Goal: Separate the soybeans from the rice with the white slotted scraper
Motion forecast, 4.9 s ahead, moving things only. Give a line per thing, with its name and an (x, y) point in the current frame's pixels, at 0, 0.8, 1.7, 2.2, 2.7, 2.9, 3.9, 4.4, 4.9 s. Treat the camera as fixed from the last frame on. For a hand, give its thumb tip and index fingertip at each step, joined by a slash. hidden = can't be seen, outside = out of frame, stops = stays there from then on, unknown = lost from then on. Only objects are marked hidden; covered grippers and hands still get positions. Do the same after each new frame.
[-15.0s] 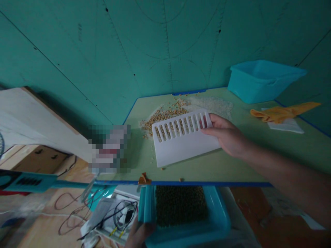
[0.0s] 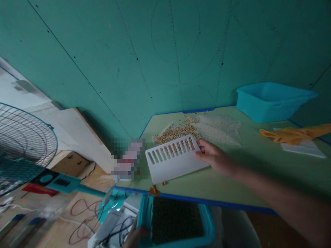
white slotted scraper: (176, 159) (188, 177) (193, 145) (196, 146) (196, 146) (196, 147) (196, 148) (195, 149) (192, 154)
right hand: (195, 155)/(191, 151) (214, 183)/(209, 183) (209, 143)/(207, 136) (211, 143)/(209, 137) (211, 143)/(209, 137) (211, 143)/(208, 138) (211, 144)/(209, 138) (209, 146)/(206, 139) (208, 150)/(203, 142)

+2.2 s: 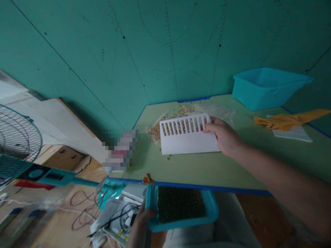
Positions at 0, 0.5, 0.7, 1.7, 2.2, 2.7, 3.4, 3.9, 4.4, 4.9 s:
white slotted scraper: (189, 135) (189, 135) (189, 136) (189, 137) (187, 138) (185, 143) (185, 136) (186, 128) (180, 131) (177, 134)
left hand: (156, 211)/(156, 202) (155, 212)/(156, 203) (155, 212)/(155, 204) (157, 211)/(158, 204) (157, 211)/(156, 193) (156, 211)/(157, 196) (156, 211)/(154, 190) (155, 211)/(154, 190) (152, 210)/(151, 190) (152, 211)/(150, 190)
right hand: (204, 131)/(202, 125) (205, 131)/(202, 125) (204, 132)/(201, 126) (204, 132)/(202, 126) (202, 134)/(199, 127) (200, 138)/(196, 131) (199, 132)/(197, 125) (199, 125)/(203, 120) (195, 130)/(196, 123) (193, 131)/(194, 125)

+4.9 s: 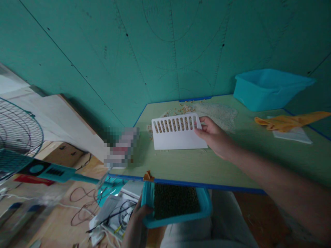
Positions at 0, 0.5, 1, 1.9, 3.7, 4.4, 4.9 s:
white slotted scraper: (178, 132) (179, 133) (184, 138) (179, 157) (200, 121) (199, 126) (192, 134)
teal tub holding beans: (176, 203) (177, 203) (177, 203) (183, 205) (188, 209) (187, 210) (177, 206)
left hand: (151, 208)/(150, 187) (152, 208)/(150, 187) (153, 208)/(151, 186) (156, 209)/(155, 187) (157, 209)/(159, 196) (159, 208)/(160, 196) (150, 204)/(150, 195)
right hand: (194, 130)/(196, 124) (194, 130)/(196, 124) (198, 132)/(198, 128) (197, 154)/(189, 149) (216, 119)/(216, 112) (214, 122)/(213, 115) (208, 130)/(207, 124)

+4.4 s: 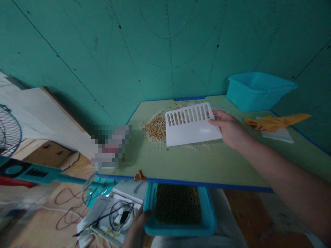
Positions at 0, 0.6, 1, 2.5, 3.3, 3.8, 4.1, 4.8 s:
white slotted scraper: (192, 125) (186, 133) (186, 149) (191, 127) (196, 131) (197, 134) (192, 139) (184, 138)
teal tub holding beans: (179, 209) (168, 205) (171, 206) (175, 207) (177, 206) stops
left hand: (150, 208)/(152, 196) (140, 204)/(142, 195) (140, 204)/(143, 196) (148, 205)/(147, 199) (148, 205)/(149, 206) (149, 202)/(148, 206) (151, 203)/(150, 207) (148, 203)/(150, 201)
right hand: (207, 121)/(206, 114) (201, 129)/(201, 123) (202, 142)/(196, 134) (207, 124)/(208, 118) (211, 125)/(211, 121) (211, 127)/(210, 123) (209, 137)/(201, 132) (205, 139)/(200, 134)

